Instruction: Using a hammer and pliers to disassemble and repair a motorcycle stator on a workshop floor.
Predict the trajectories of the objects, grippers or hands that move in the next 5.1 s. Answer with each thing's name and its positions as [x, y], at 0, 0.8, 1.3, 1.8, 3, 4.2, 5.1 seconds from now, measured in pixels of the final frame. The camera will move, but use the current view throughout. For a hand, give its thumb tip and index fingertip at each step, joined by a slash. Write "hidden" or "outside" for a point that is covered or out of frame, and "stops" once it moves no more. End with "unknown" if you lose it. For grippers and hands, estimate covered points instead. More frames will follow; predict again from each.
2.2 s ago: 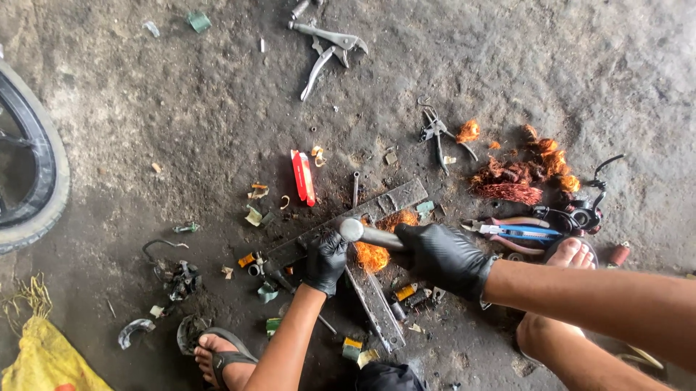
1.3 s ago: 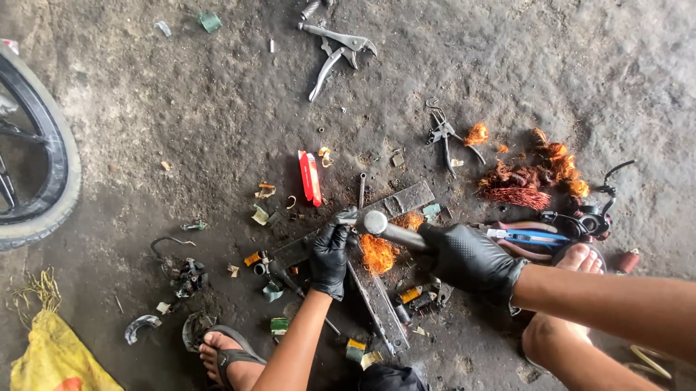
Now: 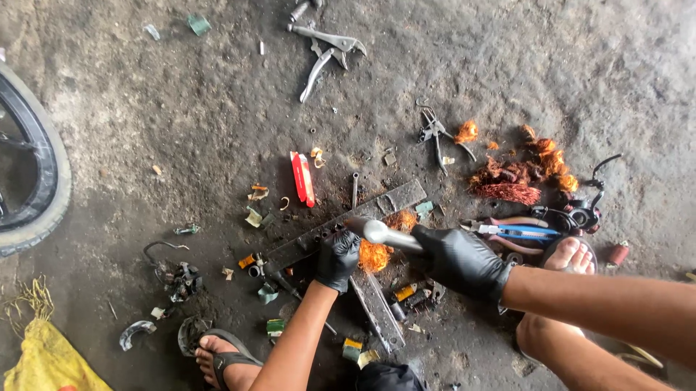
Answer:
steel hammer: [400, 240] [395, 233] [392, 241] [397, 239] [384, 239] [438, 295] [441, 332]
small metal coil core: hidden [350, 220] hidden hidden hidden [356, 225] [363, 225]
right hand: [414, 246]/[412, 260] [414, 234]/[411, 255] [410, 236]/[406, 259] [411, 228]/[401, 251] [406, 232]/[399, 252] [463, 296]/[461, 292] [367, 225]/[369, 224]

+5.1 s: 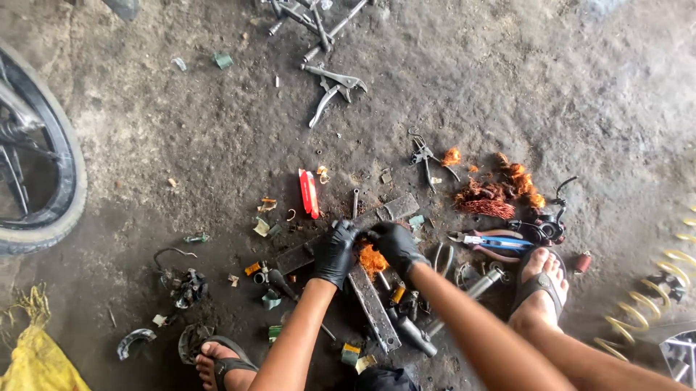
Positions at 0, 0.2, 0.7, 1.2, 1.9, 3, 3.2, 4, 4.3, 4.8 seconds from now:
tangled bundle of copper wire: [372, 260] [373, 262] [381, 253] [384, 247] [385, 247] [383, 248] [384, 245] [380, 240] [389, 245] [384, 246]
small metal coil core: [364, 234] [362, 239] [370, 233] [372, 221] [371, 222] [377, 227] [377, 228] [385, 213] [385, 223] [384, 225]
left hand: [352, 242]/[357, 230] [357, 246]/[359, 226] [367, 242]/[365, 240] [368, 230]/[368, 222] [363, 230]/[365, 220] [369, 230]/[370, 218] [372, 229]/[368, 216] [340, 216]/[340, 192] [379, 246]/[383, 226] [372, 241]/[380, 224]
right hand: [368, 232]/[369, 232] [372, 234]/[370, 229] [382, 230]/[376, 227] [378, 223]/[372, 217] [386, 227]/[380, 217] [391, 232]/[382, 229] [393, 229]/[386, 225] [397, 223]/[390, 218] [396, 225]/[389, 221] [385, 220]/[377, 225]

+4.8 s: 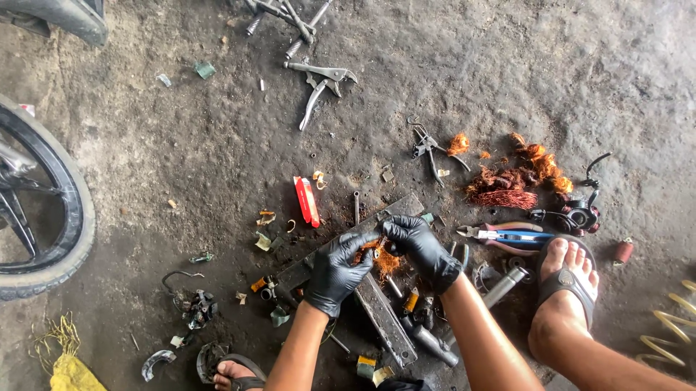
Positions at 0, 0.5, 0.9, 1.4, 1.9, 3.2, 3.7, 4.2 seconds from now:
small metal coil core: [381, 235] [381, 239] [376, 238] [378, 243] [377, 240] [362, 231] stops
left hand: [368, 254]/[373, 237] [374, 255]/[377, 244] [371, 253]/[372, 244] [374, 255]/[377, 246] [368, 255]/[370, 242] [358, 243]/[355, 235] [362, 237]/[359, 231] [357, 230]/[357, 230]
right hand: [383, 228]/[377, 233] [387, 231]/[381, 237] [382, 233]/[376, 235] [378, 230]/[383, 245] [386, 235]/[383, 237] [379, 244]/[371, 224] [380, 240]/[370, 222] [371, 243]/[364, 226]

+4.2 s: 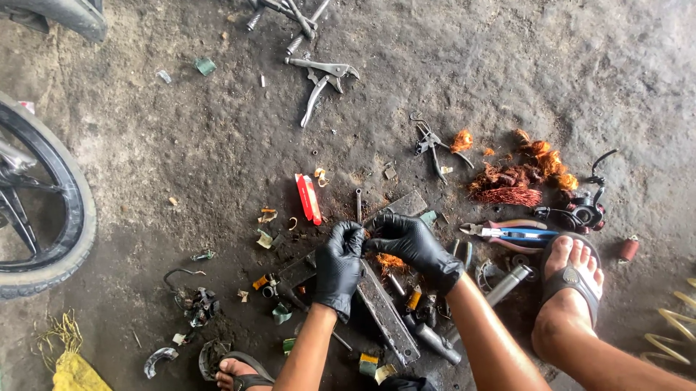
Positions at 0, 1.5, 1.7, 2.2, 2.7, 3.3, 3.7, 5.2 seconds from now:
small metal coil core: [367, 235] [369, 230] [372, 238] [385, 245] [392, 240] [375, 230] [388, 226] [351, 239]
left hand: [360, 231]/[359, 231] [360, 237]/[360, 234] [360, 236]/[362, 234] [375, 258]/[378, 249] [373, 250]/[374, 243] [359, 251]/[364, 241] [392, 259]/[383, 240] [335, 235]/[336, 229]
right hand: [374, 244]/[367, 227] [387, 238]/[375, 225] [385, 243]/[375, 228] [395, 246]/[385, 232] [400, 238]/[393, 224] [387, 235]/[381, 218] [396, 234]/[396, 218] [358, 248]/[364, 237]

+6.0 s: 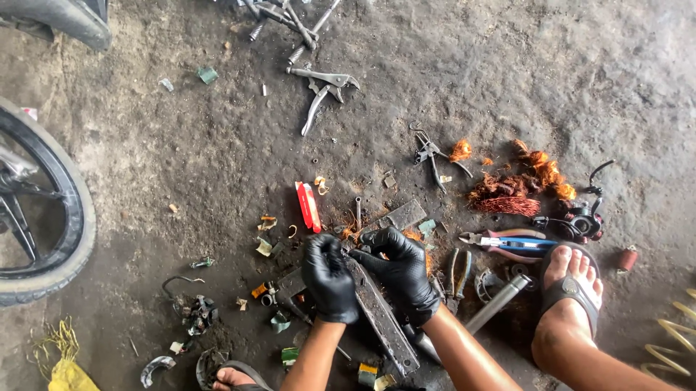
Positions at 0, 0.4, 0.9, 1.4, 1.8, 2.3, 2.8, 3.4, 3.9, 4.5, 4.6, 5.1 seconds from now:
small metal coil core: [349, 249] [349, 241] [354, 244] [353, 247] [352, 244] [356, 246] [354, 246] [351, 241] [358, 242] [353, 234] [348, 235] [349, 261]
left hand: [333, 246]/[334, 242] [347, 246]/[339, 235] [341, 244]/[340, 240] [342, 246]/[339, 246] [342, 244]/[335, 231] [338, 241]/[338, 237] [338, 239]/[339, 236] [338, 239]/[337, 232] [346, 237]/[346, 233] [341, 239]/[338, 234] [342, 240]/[338, 233] [329, 238]/[328, 234]
right hand: [356, 254]/[366, 249] [363, 253]/[371, 241] [361, 254]/[371, 251] [361, 256]/[372, 247] [362, 253]/[374, 244] [368, 249]/[374, 247] [357, 253]/[370, 247] [360, 249]/[373, 239] [360, 255]/[374, 250] [360, 250]/[369, 245] [363, 248]/[370, 247] [369, 261]/[369, 260]

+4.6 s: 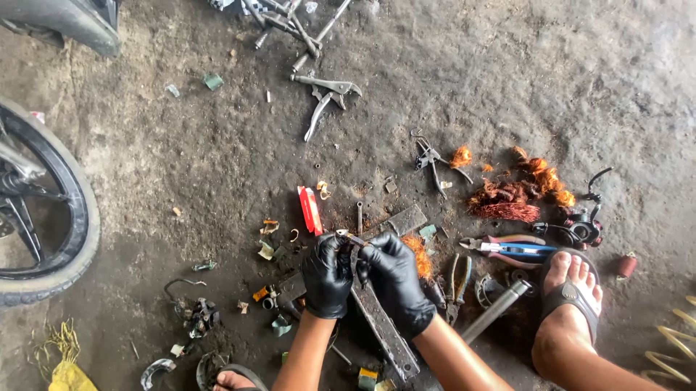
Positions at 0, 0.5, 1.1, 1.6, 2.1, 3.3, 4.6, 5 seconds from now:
small metal coil core: [352, 238] [353, 264] [359, 246] [356, 244] [361, 241] [378, 229] [388, 231] [394, 223]
left hand: [346, 242]/[343, 235] [334, 240]/[333, 236] [350, 246]/[350, 234] [344, 235]/[341, 233] [329, 228]/[331, 212] [335, 236]/[332, 229] [312, 229]/[315, 228] [393, 278]/[383, 228]
right hand: [367, 251]/[374, 250] [373, 264]/[373, 262] [370, 258]/[378, 243] [363, 251]/[371, 241] [369, 249]/[367, 232] [386, 238]/[387, 224] [399, 226]/[391, 220] [408, 222]/[402, 210]

